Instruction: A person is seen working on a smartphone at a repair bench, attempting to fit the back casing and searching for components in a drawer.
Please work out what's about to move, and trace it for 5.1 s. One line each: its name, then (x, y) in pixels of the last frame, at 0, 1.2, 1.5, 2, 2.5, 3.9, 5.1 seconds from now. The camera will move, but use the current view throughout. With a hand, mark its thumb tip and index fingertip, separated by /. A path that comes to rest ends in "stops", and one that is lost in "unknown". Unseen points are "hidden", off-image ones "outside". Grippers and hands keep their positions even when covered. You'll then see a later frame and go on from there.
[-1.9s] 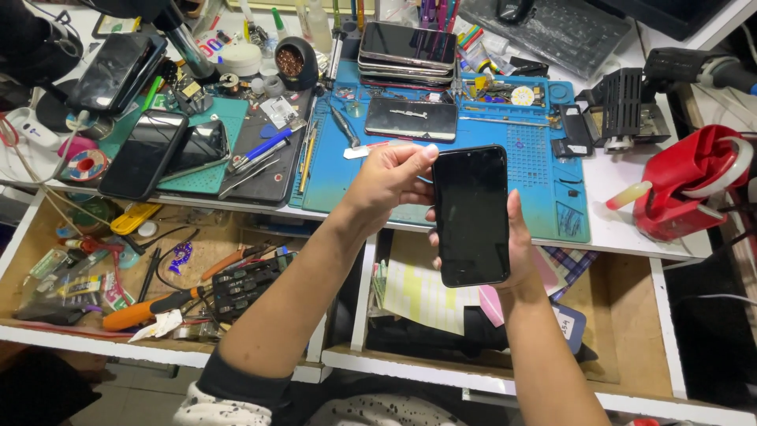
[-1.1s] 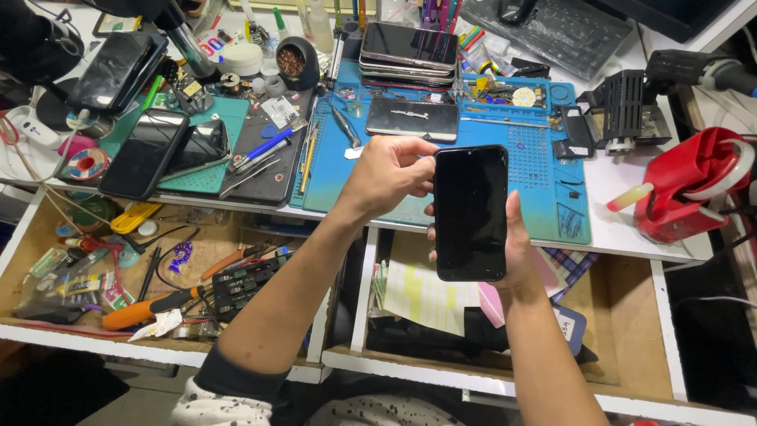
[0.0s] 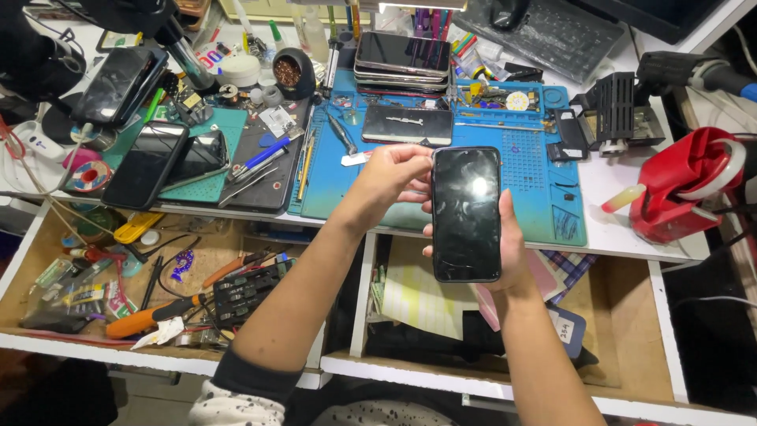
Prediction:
black Oppo smartphone: (466, 214) (477, 200) (473, 201) (481, 200) (491, 194) (486, 191) (402, 187)
black phone case: (466, 214) (476, 201) (472, 202) (480, 200) (486, 194) (407, 192) (449, 182)
left hand: (433, 168)/(444, 162) (443, 203)/(453, 194) (435, 204)/(448, 192) (435, 234)/(451, 216) (439, 244)/(457, 230) (378, 216)/(380, 212) (393, 208)/(397, 204)
right hand: (509, 192)/(440, 193) (504, 191)/(485, 191) (503, 196)/(485, 193) (515, 199)/(496, 195) (525, 185)/(495, 176) (489, 228)/(476, 168) (439, 231)/(437, 242)

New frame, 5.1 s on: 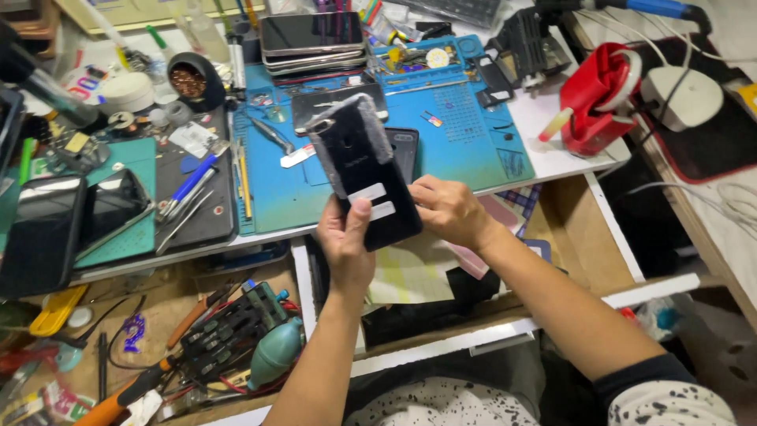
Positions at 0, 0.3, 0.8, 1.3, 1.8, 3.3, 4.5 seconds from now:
black Oppo smartphone: (365, 173) (345, 173) (357, 180) (315, 180) (312, 178) (305, 176) (331, 179)
black phone case: (402, 156) (470, 188) outside (499, 196) (454, 174) stops
left hand: (364, 197)/(365, 192) (345, 193)/(346, 175) (362, 204)/(364, 189) (315, 195)/(325, 199) (310, 194)/(325, 200) (307, 191)/(321, 198) (334, 190)/(344, 202)
right hand: (411, 206)/(411, 218) (487, 237)/(479, 238) outside (489, 240)/(481, 236) (434, 223)/(433, 202) (431, 128)/(434, 126) (432, 131)/(436, 127)

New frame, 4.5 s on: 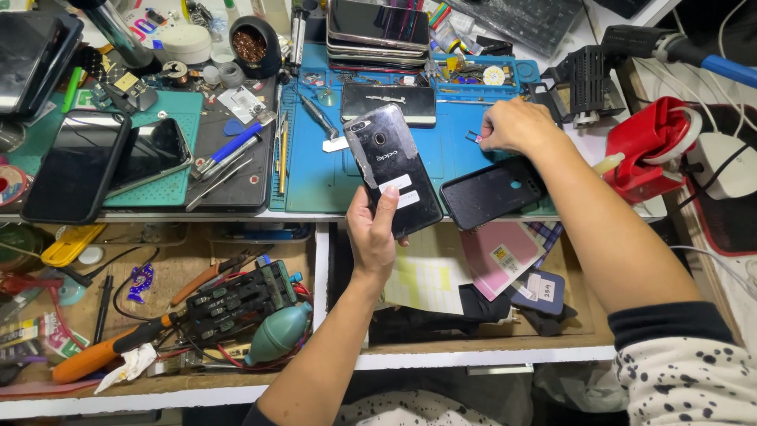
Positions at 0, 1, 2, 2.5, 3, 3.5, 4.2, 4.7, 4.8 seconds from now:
black Oppo smartphone: (393, 170) (391, 170) (394, 174) (394, 177) (382, 172) (384, 172) (418, 179) (382, 180) (375, 178)
black phone case: (493, 192) (483, 196) hidden hidden (531, 137) (495, 176) stops
SIM card tray: (475, 137) (485, 200) hidden hidden (526, 141) (481, 177) stops
thin metal pry rod: (467, 102) (467, 102) (467, 102) (467, 102) (467, 102) (467, 102) (467, 102) (315, 134) (306, 148)
left hand: (394, 183)/(399, 196) (392, 182)/(397, 196) (393, 185)/(397, 200) (396, 186)/(399, 202) (382, 187)/(386, 196) (385, 183)/(390, 200) (416, 198)/(416, 206) (393, 216)/(383, 219) (389, 210)/(370, 204)
right hand: (482, 145)/(486, 141) (498, 196)/(501, 184) unknown

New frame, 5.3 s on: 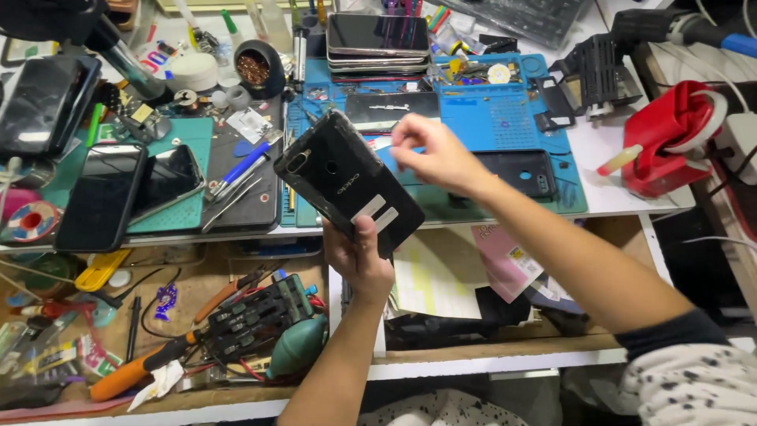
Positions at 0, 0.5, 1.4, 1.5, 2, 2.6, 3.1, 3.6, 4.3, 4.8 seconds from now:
black Oppo smartphone: (349, 187) (367, 185) (368, 184) (369, 183) (372, 185) (365, 183) stops
black phone case: (511, 176) (511, 176) (511, 176) (511, 176) (511, 176) (511, 176) (511, 176) (511, 176) (490, 179) (498, 121)
SIM card tray: (485, 181) (485, 181) (485, 181) (485, 181) (485, 181) (485, 181) (485, 181) (485, 181) (484, 181) (492, 124)
black plastic phone frame piece: (555, 106) (547, 116) (577, 102) (584, 115) (581, 130) (579, 145) stops
left hand: (363, 218)/(360, 213) (367, 211)/(375, 222) (376, 216)/(375, 208) (377, 217)/(376, 206) (370, 210)/(377, 214) (368, 211)/(375, 210) (371, 212)/(378, 210) (375, 213)/(374, 200) (369, 209)/(377, 212) (371, 212)/(379, 216)
right hand: (393, 153)/(392, 144) (559, 139)/(539, 116) (570, 125)/(564, 95) (582, 137)/(572, 110) (589, 156)/(583, 145) (591, 123)/(587, 130) (609, 126)/(606, 133) (609, 142)/(618, 154) (504, 207)/(470, 137) (506, 154)/(481, 80)

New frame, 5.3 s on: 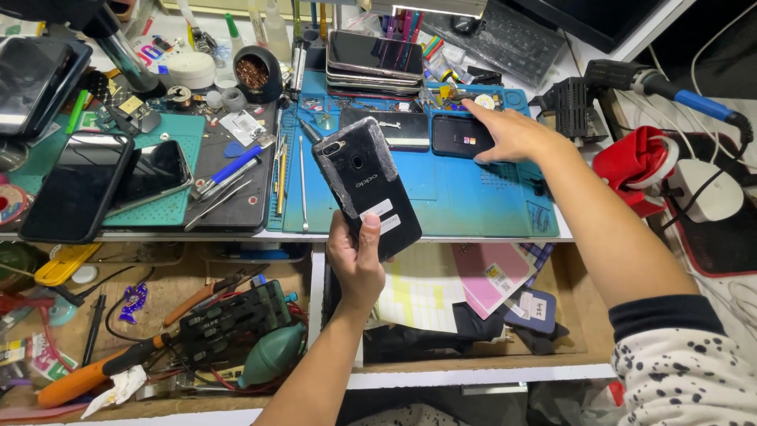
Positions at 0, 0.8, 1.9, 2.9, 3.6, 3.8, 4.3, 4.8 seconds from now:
black Oppo smartphone: (367, 189) (415, 211) (402, 197) stops
piece of clear tape: hidden (511, 188) (482, 194) (481, 199) (476, 215) (476, 215) (471, 205) (480, 203)
left hand: (367, 213)/(374, 217) (413, 217)/(410, 226) (479, 186)/(486, 185) (479, 191)/(478, 194) (471, 201)/(471, 205) (470, 203)/(470, 206) (471, 203)/(472, 203) (477, 206)/(480, 209)
right hand: (481, 164)/(468, 101) (505, 181)/(510, 175) (470, 206)/(476, 216) (514, 199)/(481, 199) (494, 211)/(479, 220) (494, 209)/(478, 220) (474, 206)/(465, 214) (484, 198)/(471, 207)

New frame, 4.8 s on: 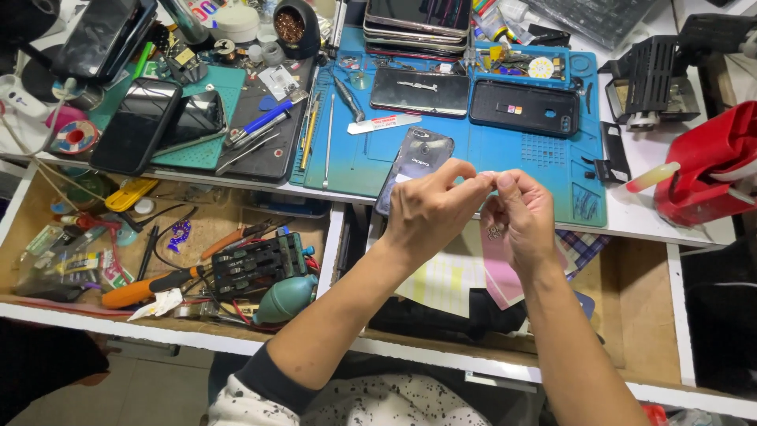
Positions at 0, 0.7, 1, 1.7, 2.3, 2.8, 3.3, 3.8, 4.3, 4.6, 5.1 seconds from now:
black Oppo smartphone: (414, 169) (414, 169) (414, 169) (414, 169) (414, 169) (414, 169) (414, 169) (436, 163) (410, 135) (479, 136) (478, 138)
left hand: (483, 181)/(486, 184) (485, 190)/(485, 188) (499, 242)/(509, 203) (519, 305)/(553, 290) (518, 295)/(546, 276) (516, 296)/(549, 281) (452, 205)/(460, 186) (432, 203)/(417, 113) (402, 155)/(403, 150) (469, 180)/(470, 143) (453, 190)/(460, 178)
right hand: (503, 176)/(489, 184) (479, 185)/(459, 195) (510, 198)/(506, 199) outside (710, 421)/(714, 425) unknown

